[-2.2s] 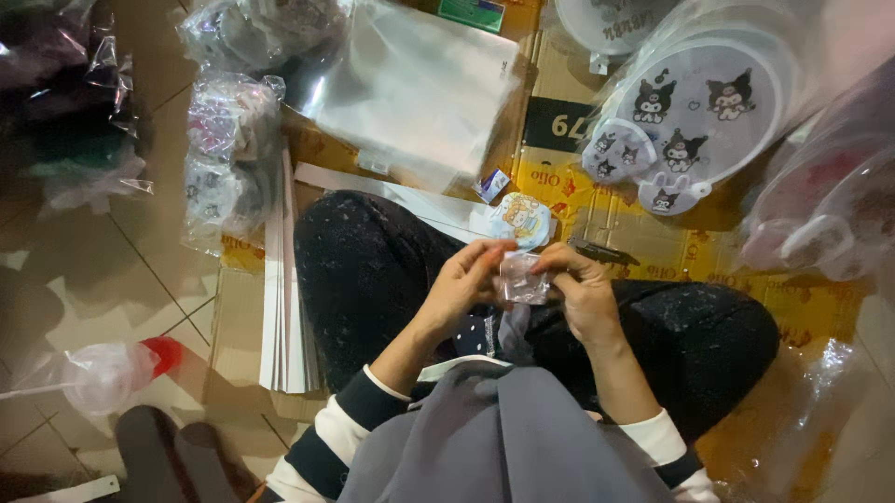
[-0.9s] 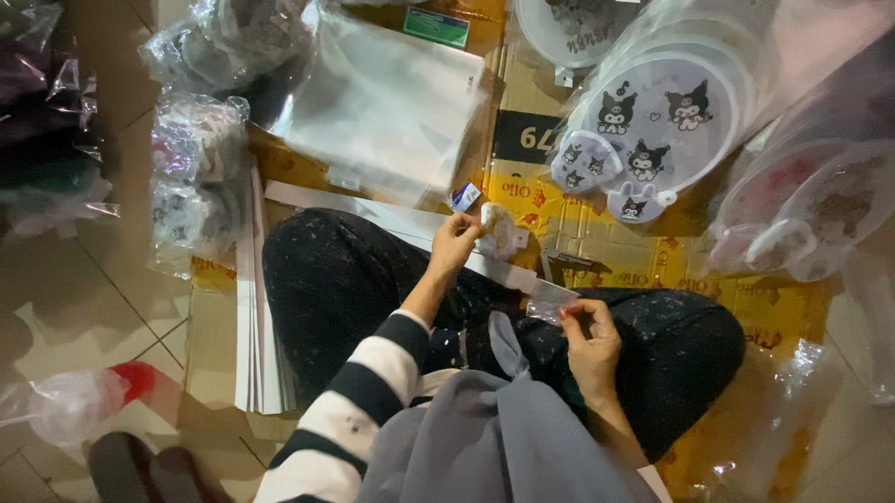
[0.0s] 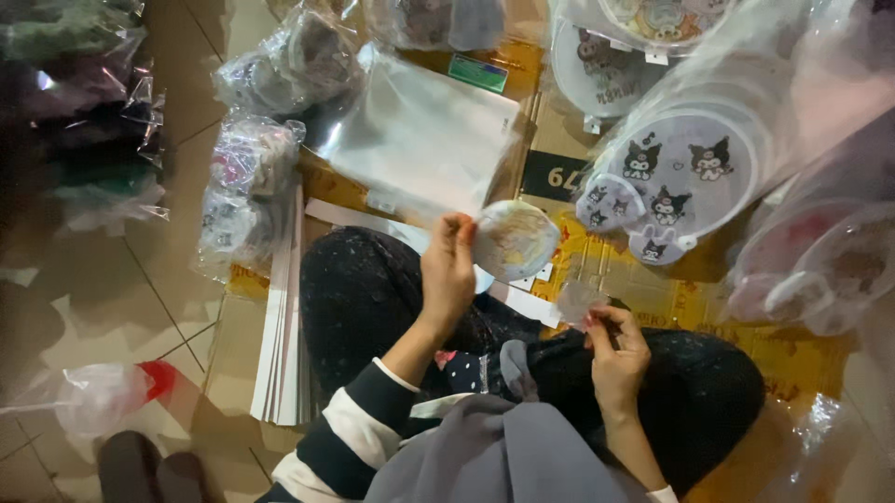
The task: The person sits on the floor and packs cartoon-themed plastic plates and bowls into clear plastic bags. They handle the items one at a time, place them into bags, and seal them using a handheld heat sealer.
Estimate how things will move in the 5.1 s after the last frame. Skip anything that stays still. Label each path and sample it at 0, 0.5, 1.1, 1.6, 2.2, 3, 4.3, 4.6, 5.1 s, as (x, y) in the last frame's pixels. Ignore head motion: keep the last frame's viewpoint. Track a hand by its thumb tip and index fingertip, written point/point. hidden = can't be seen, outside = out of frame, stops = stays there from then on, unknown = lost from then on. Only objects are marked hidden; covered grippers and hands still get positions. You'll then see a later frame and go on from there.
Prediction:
round folding fan with cartoon girl print: (512, 242) (499, 251) (497, 271) (497, 275) (482, 270) (472, 276) (518, 270) (522, 286) (536, 306)
small round cartoon pouch: (516, 240) (502, 249) (502, 273) (504, 277) (534, 278) (535, 257) stops
small clear plastic wrapper: (580, 302) (574, 269) hidden hidden hidden hidden hidden hidden hidden
left hand: (467, 231)/(471, 232) (454, 245)/(460, 249) (500, 265)/(496, 261) (508, 275)/(507, 278) (470, 272)/(471, 258) (434, 249)/(435, 237) (456, 277)/(448, 263) (464, 289)/(458, 262) (459, 287)/(456, 259)
right hand: (592, 324)/(596, 318) (582, 284)/(589, 283) (532, 308)/(534, 281) (552, 314)/(546, 274) (562, 294)/(576, 292) (468, 294)/(474, 271) (585, 286)/(592, 259) (600, 280)/(593, 265) (571, 272)/(592, 218)

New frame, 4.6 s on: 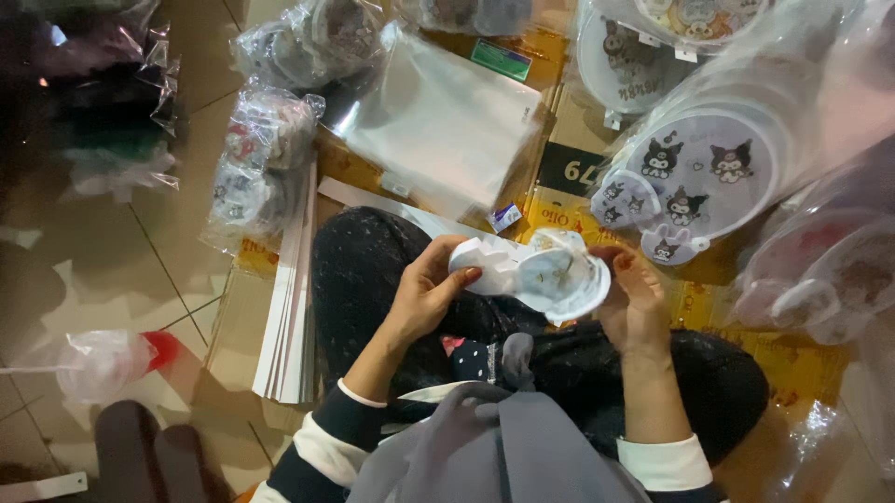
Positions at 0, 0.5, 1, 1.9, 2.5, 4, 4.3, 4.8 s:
round folding fan with cartoon girl print: (543, 274) (560, 293) (544, 333) (542, 309) (645, 274) (690, 286) (688, 281) (622, 340)
large clear plastic bag: hidden hidden hidden hidden hidden (438, 126) (440, 133) (487, 190)
left hand: (481, 275)/(476, 248) (478, 272)/(475, 244) (510, 256)/(512, 254) (488, 241)/(477, 235) (482, 206)/(468, 199) (452, 204)/(461, 196) (448, 218)/(466, 199) (444, 232)/(486, 216)
right hand: (616, 274)/(610, 259) (590, 264)/(616, 210) (540, 276)/(536, 269) (580, 267)/(578, 250) (692, 327)/(719, 290) (719, 346)/(757, 316) (720, 350)/(740, 328) (696, 409)/(693, 379)

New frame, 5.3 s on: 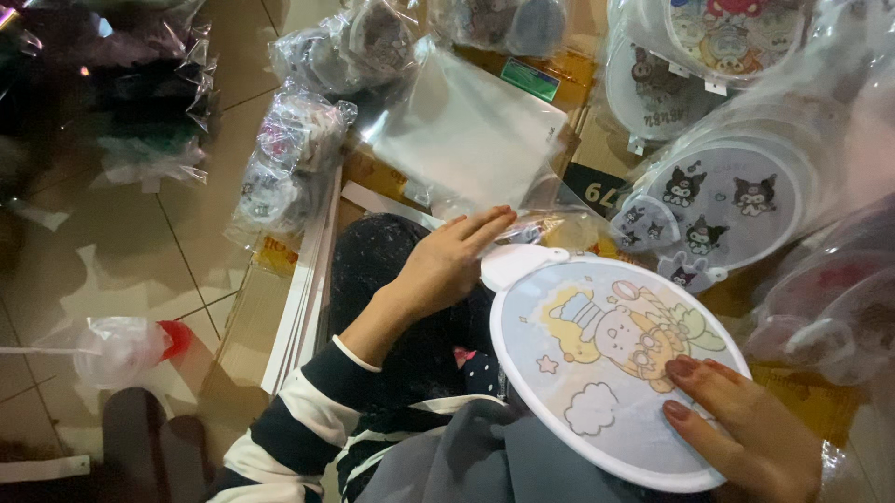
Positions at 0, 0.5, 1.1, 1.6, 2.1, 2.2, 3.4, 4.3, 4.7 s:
round folding fan with cartoon girl print: (620, 366) (614, 315) (638, 301) (587, 264) (577, 263) (576, 249) (566, 266) (585, 255) (593, 233)
large clear plastic bag: (524, 224) (497, 234) (515, 240) (519, 165) (539, 211) (539, 212) (512, 255) (557, 216) (568, 221)
left hand: (475, 271)/(511, 223) (526, 330)/(574, 299) (587, 286)/(614, 275) (608, 358)/(628, 280) (497, 226)/(512, 235) (505, 237)/(514, 239) (598, 289)/(590, 203) (689, 331)/(717, 265) (708, 406)/(737, 294)
right hand: (705, 484)/(677, 418) (689, 374)/(624, 339) (689, 350)/(697, 335) (628, 321)/(630, 290) (620, 315)/(632, 284) (618, 305)/(633, 277) (629, 307)/(617, 262) (653, 324)/(660, 288) (648, 307)/(669, 264)

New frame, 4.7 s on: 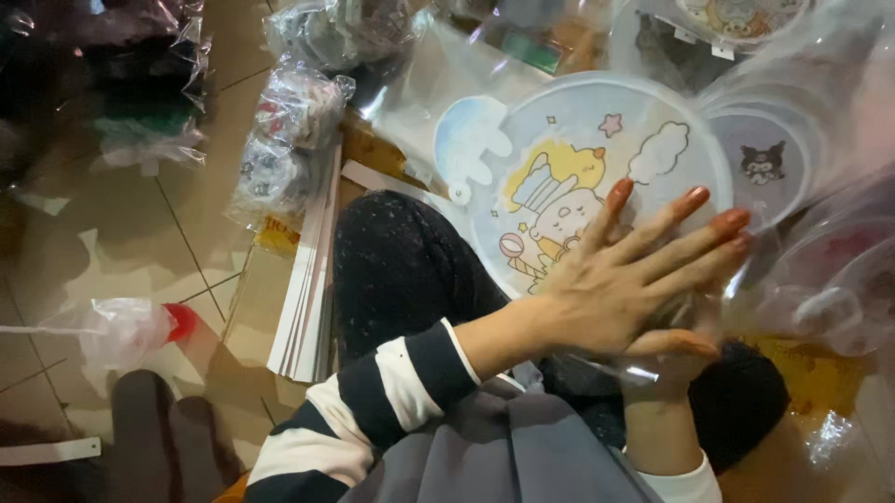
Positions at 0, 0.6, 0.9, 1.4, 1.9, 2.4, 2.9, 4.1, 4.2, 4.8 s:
round folding fan with cartoon girl print: (598, 203) (593, 218) (573, 223) (584, 240) (546, 248) (420, 165) (459, 181) (503, 228) (503, 232) (569, 278)
small round cartoon pouch: hidden hidden hidden hidden hidden (574, 250) (653, 242) (611, 232) (611, 239) (569, 246)
large clear plastic bag: (573, 189) (582, 215) (571, 226) (587, 262) (558, 269) (431, 152) (464, 155) (560, 243) (557, 248) (597, 304)
left hand: (717, 366)/(747, 252) (733, 430)/(772, 303) (726, 436)/(759, 301) (465, 218)/(479, 221) (443, 235)/(451, 241) (337, 208)/(346, 198) (371, 221)/(382, 214) (407, 232)/(425, 229) (406, 231)/(424, 230) (453, 249)/(468, 247)
right hand: (654, 276)/(677, 231) (664, 258)/(685, 224) (683, 264)/(686, 234) (693, 273)/(678, 238) (638, 267)/(647, 233) (585, 249)/(607, 248) (684, 261)/(710, 253) (659, 302)/(662, 278) (642, 319)/(641, 299) (585, 355)/(563, 289)

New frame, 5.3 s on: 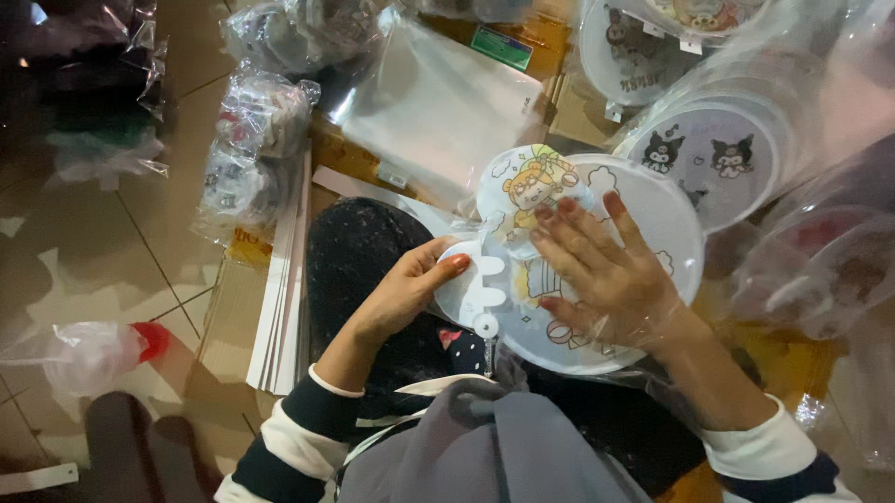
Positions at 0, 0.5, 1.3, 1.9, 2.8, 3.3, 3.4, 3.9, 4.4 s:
round folding fan with cartoon girl print: (585, 265) (576, 265) (486, 218) (638, 231) (652, 177) (660, 161) (684, 176) (680, 188) (669, 187)
small round cartoon pouch: (530, 196) (520, 182) (402, 201) (560, 232) (597, 184) (608, 166) (623, 168) (603, 202) (600, 207)
large clear plastic bag: (594, 286) (586, 281) (499, 203) (653, 209) (672, 158) (681, 144) (703, 158) (692, 168) (677, 168)
long white cardboard strip: (406, 204) (406, 204) (406, 204) (406, 204) (406, 204) (406, 204) (406, 204) (406, 204) (454, 210)
left hand: (464, 265)/(478, 264) (461, 277)/(478, 272) (400, 202)/(408, 218) (473, 269)/(465, 241) (482, 285)/(484, 268) (481, 282)/(485, 271) (481, 282)/(485, 273) (484, 283)/(484, 281) (485, 285)/(481, 286)
right hand: (537, 305)/(535, 238) (532, 307)/(524, 237) (655, 269)/(639, 246) (662, 294)/(676, 279) (680, 221)/(704, 214) (684, 217)/(713, 207) (703, 220)/(747, 217) (701, 225)/(761, 228) (536, 270)/(544, 253)

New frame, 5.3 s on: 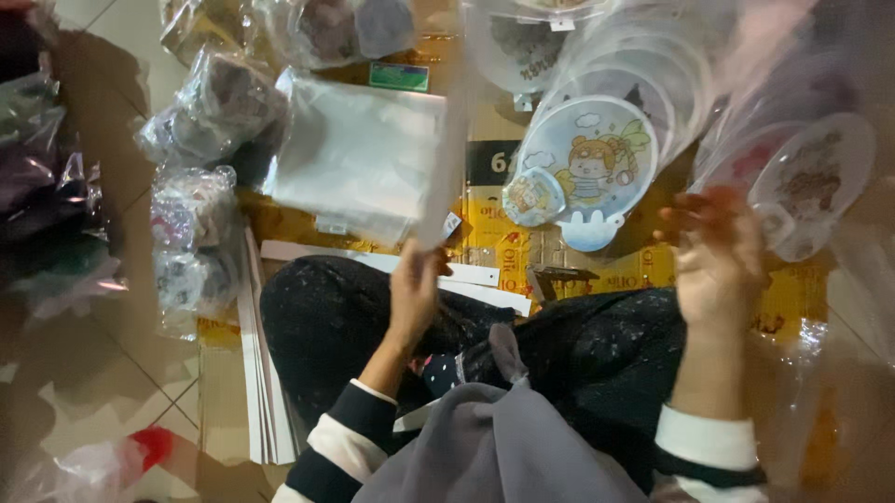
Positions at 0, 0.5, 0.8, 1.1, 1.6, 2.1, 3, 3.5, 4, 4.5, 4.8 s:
round folding fan with cartoon girl print: (590, 159) (589, 163) (589, 169) (549, 205) (478, 304) (485, 313) (478, 316) (481, 311) (485, 306) (473, 301) (466, 301)
small round cartoon pouch: (533, 197) (531, 201) (533, 206) (491, 255) (435, 363) (436, 365) (434, 367) (437, 368) (442, 355) (443, 363) (442, 365)
large clear plastic bag: (596, 138) (596, 142) (595, 146) (557, 187) (485, 281) (488, 295) (480, 313) (482, 311) (484, 306) (472, 301) (465, 299)
long white cardboard strip: (443, 168) (446, 155) (455, 151) (455, 151) (455, 151) (455, 151) (455, 151) (455, 151) (455, 151) (455, 151) (453, 140)
left hand: (438, 262)/(441, 256) (455, 219)/(431, 196) (438, 221)/(418, 192) (429, 216)/(412, 188) (417, 251)/(426, 234) (428, 233)/(446, 217) (422, 245)/(429, 233) (426, 250)/(437, 242) (482, 257)/(480, 233) (453, 240)/(458, 238) (447, 239)/(447, 239)
right hand: (701, 228)/(711, 196) (629, 193)/(656, 190) (634, 201)/(648, 198) (611, 235)/(617, 226) (566, 263)/(562, 231) (573, 244)/(572, 227) (566, 259)/(563, 254) (548, 258)/(556, 249) (536, 250)/(540, 242) (508, 222)/(506, 212) (450, 174)/(466, 151)

